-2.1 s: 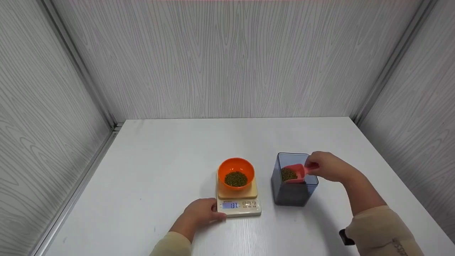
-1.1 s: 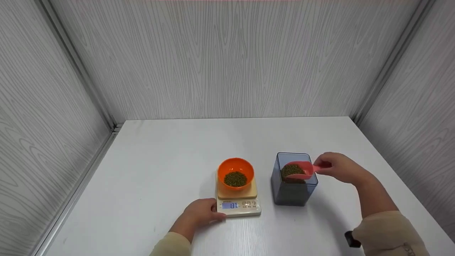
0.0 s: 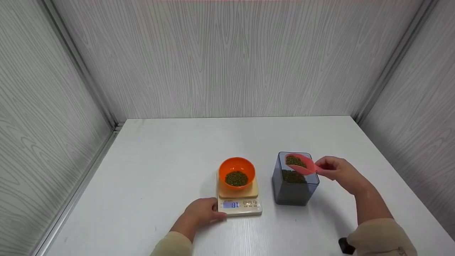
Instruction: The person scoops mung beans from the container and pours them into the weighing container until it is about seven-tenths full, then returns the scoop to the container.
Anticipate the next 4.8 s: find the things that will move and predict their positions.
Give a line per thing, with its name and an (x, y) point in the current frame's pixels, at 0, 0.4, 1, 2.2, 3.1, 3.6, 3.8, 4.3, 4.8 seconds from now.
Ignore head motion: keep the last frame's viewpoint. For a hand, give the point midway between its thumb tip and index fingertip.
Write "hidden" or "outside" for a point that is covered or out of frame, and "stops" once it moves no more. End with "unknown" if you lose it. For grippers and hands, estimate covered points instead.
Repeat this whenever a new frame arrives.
red plastic scoop: (304, 164) (294, 161) (273, 162) (265, 162) (261, 161) (256, 161) (254, 162) stops
right hand: (311, 165) (303, 161) (282, 159) (273, 158) (269, 158) (265, 158) stops

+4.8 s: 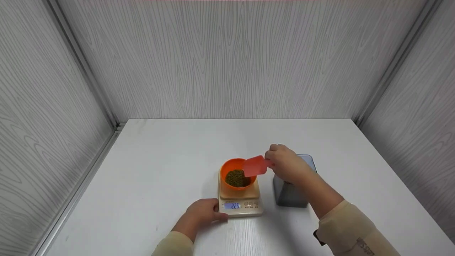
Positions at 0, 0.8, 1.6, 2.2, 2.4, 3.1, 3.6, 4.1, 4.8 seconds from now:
red plastic scoop: (257, 166) (295, 154) (299, 169) (295, 177) (294, 178) (292, 178) (292, 176) (296, 175) (300, 173)
right hand: (265, 160) (306, 151) (307, 163) (298, 171) (296, 174) (293, 175) (296, 172) (301, 169) (307, 168)

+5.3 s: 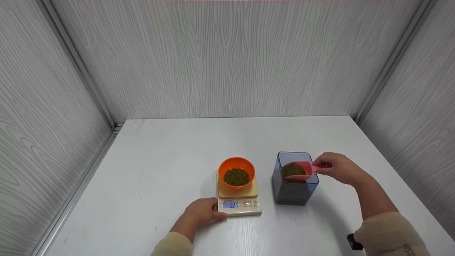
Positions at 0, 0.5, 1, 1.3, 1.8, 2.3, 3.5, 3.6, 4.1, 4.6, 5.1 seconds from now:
red plastic scoop: (301, 170) (302, 170) (304, 169) (303, 168) (294, 160) (272, 163) (260, 164) (260, 163) (256, 161) (252, 161) (251, 164)
right hand: (310, 166) (312, 166) (313, 168) (313, 168) (304, 159) (282, 160) (268, 160) (268, 159) (264, 158) (260, 158) (260, 159)

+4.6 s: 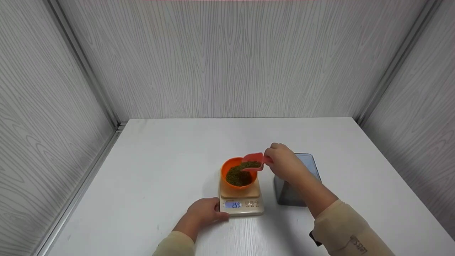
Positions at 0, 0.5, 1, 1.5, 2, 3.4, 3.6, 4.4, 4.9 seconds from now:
red plastic scoop: (255, 161) (254, 164) (257, 164) (258, 161) (281, 153) hidden hidden (300, 186) (299, 184)
right hand: (263, 158) (263, 159) (264, 159) (267, 158) (291, 151) (299, 164) (297, 168) (302, 179) (300, 175)

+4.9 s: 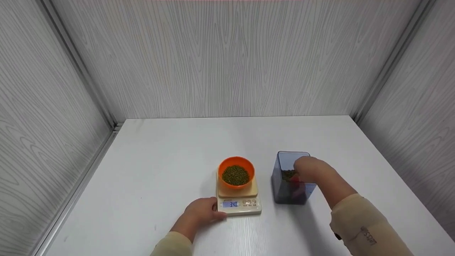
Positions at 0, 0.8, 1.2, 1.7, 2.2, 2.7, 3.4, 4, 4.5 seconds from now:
red plastic scoop: (296, 183) (290, 177) (289, 175) (293, 173) (297, 171) (300, 171) (300, 168) (283, 158) (269, 160)
right hand: (298, 174) (289, 175) (292, 171) (300, 167) (307, 168) (309, 168) (310, 167) (294, 158) (279, 158)

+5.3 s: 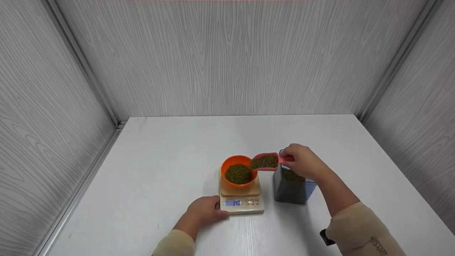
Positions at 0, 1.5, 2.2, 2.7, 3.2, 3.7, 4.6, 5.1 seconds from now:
red plastic scoop: (268, 161) (261, 162) (256, 160) (259, 158) (262, 159) (264, 159) (291, 152) (303, 165)
right hand: (277, 157) (269, 157) (265, 156) (267, 154) (271, 155) (273, 154) (301, 146) (311, 156)

